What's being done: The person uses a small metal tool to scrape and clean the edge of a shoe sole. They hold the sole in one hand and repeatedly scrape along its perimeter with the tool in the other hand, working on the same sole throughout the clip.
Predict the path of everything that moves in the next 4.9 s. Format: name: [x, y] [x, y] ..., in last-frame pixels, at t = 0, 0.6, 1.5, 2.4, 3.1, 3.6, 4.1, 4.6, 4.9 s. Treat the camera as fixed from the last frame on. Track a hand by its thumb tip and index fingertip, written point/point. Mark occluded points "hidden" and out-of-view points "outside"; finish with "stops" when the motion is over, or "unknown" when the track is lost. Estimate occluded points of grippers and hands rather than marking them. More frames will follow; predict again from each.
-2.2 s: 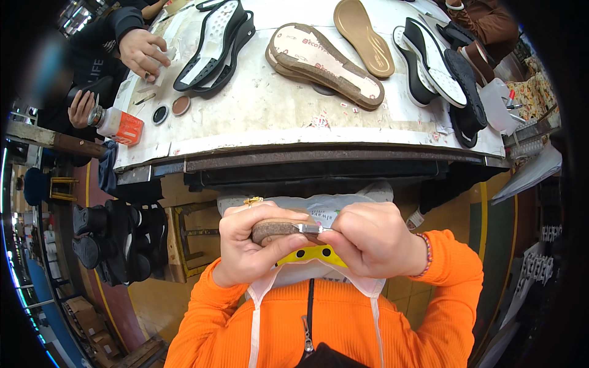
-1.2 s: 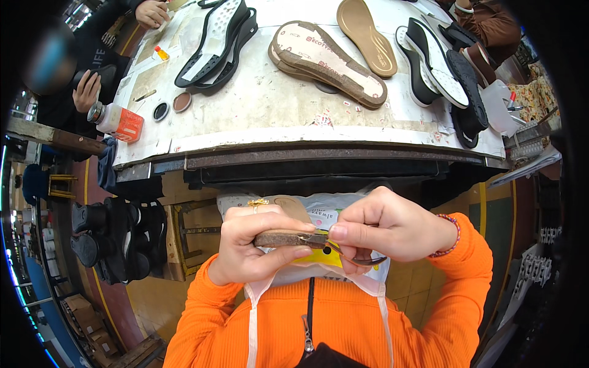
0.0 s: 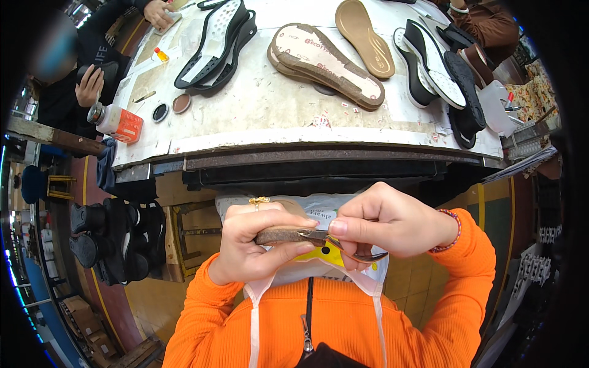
brown shoe sole: [283, 235] [293, 225] [278, 227] [275, 237] [280, 215] [278, 228] [275, 232] [285, 216] [269, 227]
small metal nippers: [328, 238] [329, 187] [328, 171] [317, 241] [321, 176] [320, 232] [315, 231] [323, 164] [292, 177]
left hand: [309, 247]/[313, 222] [310, 236]/[307, 214] [300, 247]/[289, 217] [301, 252]/[303, 224] [304, 224]/[295, 202] [305, 239]/[303, 214] [306, 239]/[304, 212] [306, 227]/[298, 204] [310, 236]/[303, 218]
right hand: [331, 227]/[352, 258] [336, 193]/[356, 202] [329, 172]/[334, 202] [322, 226]/[340, 258] [319, 190]/[337, 196] [324, 218]/[346, 251] [321, 229]/[353, 240] [319, 180]/[345, 185] [292, 220]/[318, 204]

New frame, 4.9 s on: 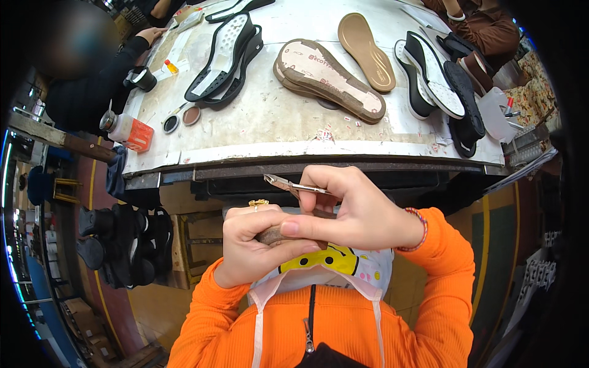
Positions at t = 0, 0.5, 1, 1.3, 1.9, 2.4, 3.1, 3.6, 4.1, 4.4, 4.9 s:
brown shoe sole: [274, 235] [281, 236] [279, 233] [293, 225] [281, 229] [279, 231] [281, 212] [282, 232] [278, 240] [274, 232] [278, 227]
small metal nippers: [296, 188] [320, 238] [308, 230] [323, 177] [310, 189] [297, 188] [344, 197] [335, 235] [327, 241] [319, 227] [324, 216]
left hand: [313, 243]/[306, 227] [306, 247]/[304, 222] [308, 239]/[303, 217] [313, 236]/[306, 214] [312, 242]/[305, 222] [315, 242]/[301, 226] [300, 224]/[289, 198] [304, 242]/[298, 218] [303, 250]/[299, 227] [301, 237]/[296, 217] [297, 233]/[289, 214]
right hand: [296, 227]/[320, 214] [325, 226]/[347, 258] [320, 233]/[345, 240] [319, 195]/[345, 197] [312, 232]/[329, 217] [309, 227]/[319, 214] [313, 229]/[339, 215] [344, 221]/[353, 252] [332, 229]/[351, 259] [324, 233]/[342, 235] [330, 206]/[338, 232]

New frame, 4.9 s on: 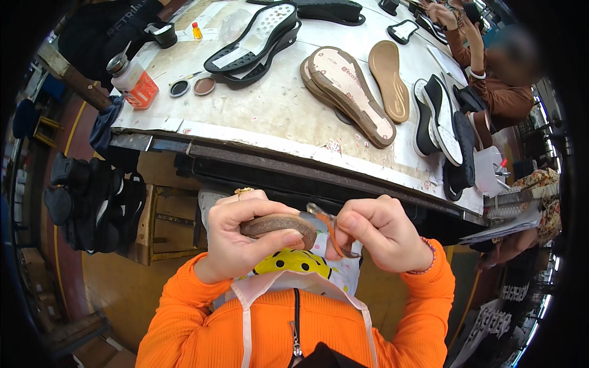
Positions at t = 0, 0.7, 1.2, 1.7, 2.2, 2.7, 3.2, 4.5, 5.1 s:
brown shoe sole: [279, 224] [275, 227] [286, 234] [279, 237] [279, 244] [284, 228] [280, 238] [276, 238] [280, 244]
small metal nippers: [329, 224] [319, 232] [330, 192] [330, 242] [324, 249] [336, 200] [327, 244] stops
left hand: [296, 235]/[293, 214] [299, 236]/[297, 214] [306, 246]/[304, 224] [297, 247]/[300, 225] [297, 251]/[303, 232] [303, 236]/[300, 216] [303, 249]/[307, 226] [302, 247]/[302, 225] [303, 251]/[306, 234]
right hand: [341, 215]/[338, 242] [326, 237]/[340, 246] [329, 220]/[344, 223] [340, 233]/[341, 264] [331, 241]/[346, 269] [336, 215]/[347, 222] [337, 237]/[343, 268] [334, 237]/[343, 266] [330, 240]/[347, 269]

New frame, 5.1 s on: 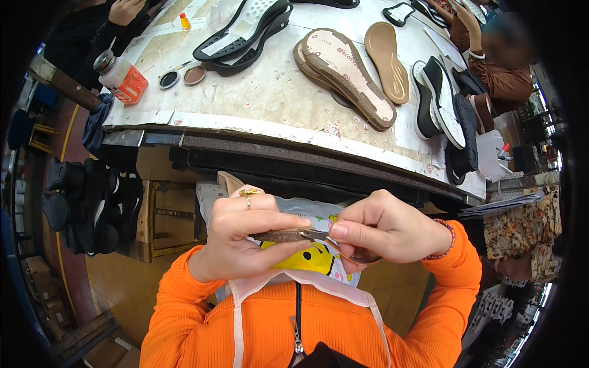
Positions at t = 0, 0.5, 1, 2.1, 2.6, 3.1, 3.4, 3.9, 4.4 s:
brown shoe sole: [279, 236] [279, 221] [274, 230] [272, 231] [278, 233] [283, 239] [276, 224] [276, 222] [274, 231]
small metal nippers: [325, 237] [318, 212] [320, 229] [309, 183] [332, 235] [328, 240] [318, 222] [325, 208] [318, 232]
left hand: [303, 242]/[306, 223] [302, 230]/[297, 211] [300, 237]/[301, 216] [307, 238]/[306, 220] [303, 243]/[306, 224] [303, 246]/[307, 229] [306, 231]/[303, 214] [304, 232]/[298, 215] [300, 240]/[300, 223]
right hand: [332, 229]/[350, 260] [321, 214]/[347, 219] [327, 225]/[344, 250] [306, 226]/[335, 213] [343, 225]/[360, 258] [335, 231]/[355, 261] [325, 230]/[358, 232] [331, 220]/[348, 226] [326, 226]/[350, 253]

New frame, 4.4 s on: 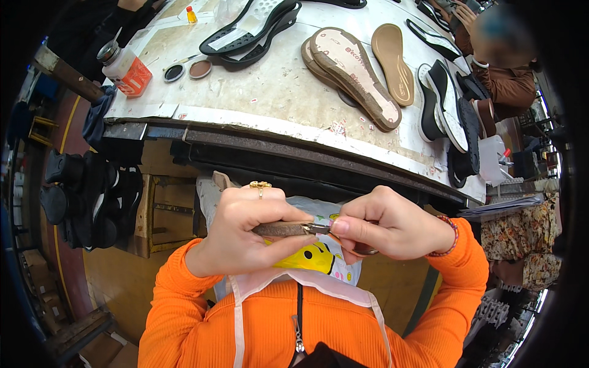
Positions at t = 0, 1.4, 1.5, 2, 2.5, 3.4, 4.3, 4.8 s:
brown shoe sole: [280, 229] [281, 220] [286, 224] [290, 237] [290, 220] [282, 232] [282, 224] [286, 238]
small metal nippers: [325, 230] [347, 162] [349, 205] [340, 241] [330, 218] [333, 237] [326, 217] [321, 183]
left hand: [306, 238]/[306, 221] [310, 229]/[306, 212] [312, 233]/[308, 216] [316, 248]/[317, 232] [319, 235]/[313, 215] [305, 242]/[305, 229] [311, 236]/[304, 223] [313, 247]/[287, 206]
right hand: [334, 224]/[355, 253] [347, 205]/[354, 204] [359, 217]/[362, 233] [352, 237]/[364, 261] [338, 222]/[365, 226] [345, 233]/[361, 260] [332, 218]/[360, 226] [324, 226]/[338, 212]

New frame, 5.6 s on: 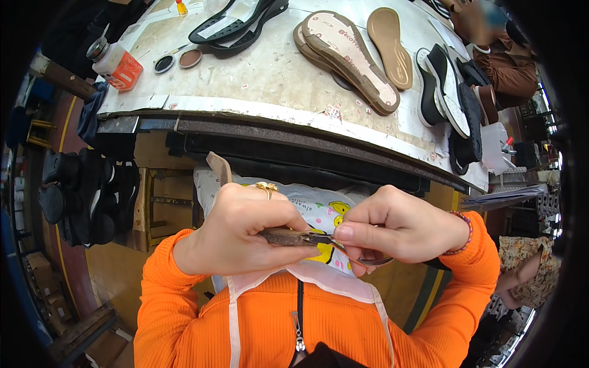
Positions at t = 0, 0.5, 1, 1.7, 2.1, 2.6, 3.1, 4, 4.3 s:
brown shoe sole: [285, 237] [278, 227] [286, 229] [273, 232] [270, 223] [270, 224] [273, 225] [273, 225] [277, 229]
small metal nippers: [329, 240] [317, 227] [335, 220] [321, 234] [313, 221] [317, 223] [312, 224] [323, 228] [316, 229]
left hand: [311, 250]/[301, 234] [307, 239]/[293, 226] [310, 243]/[294, 228] [304, 243]/[291, 228] [301, 233]/[284, 221] [302, 236]/[283, 225] [303, 235]/[285, 224] [306, 238]/[288, 227] [306, 241]/[291, 229]
right hand: [337, 233]/[359, 261] [329, 233]/[357, 234] [334, 225]/[357, 222] [329, 228]/[355, 255] [326, 228]/[358, 228] [333, 224]/[354, 239] [329, 225]/[360, 228] [333, 223]/[359, 246] [329, 228]/[362, 245]

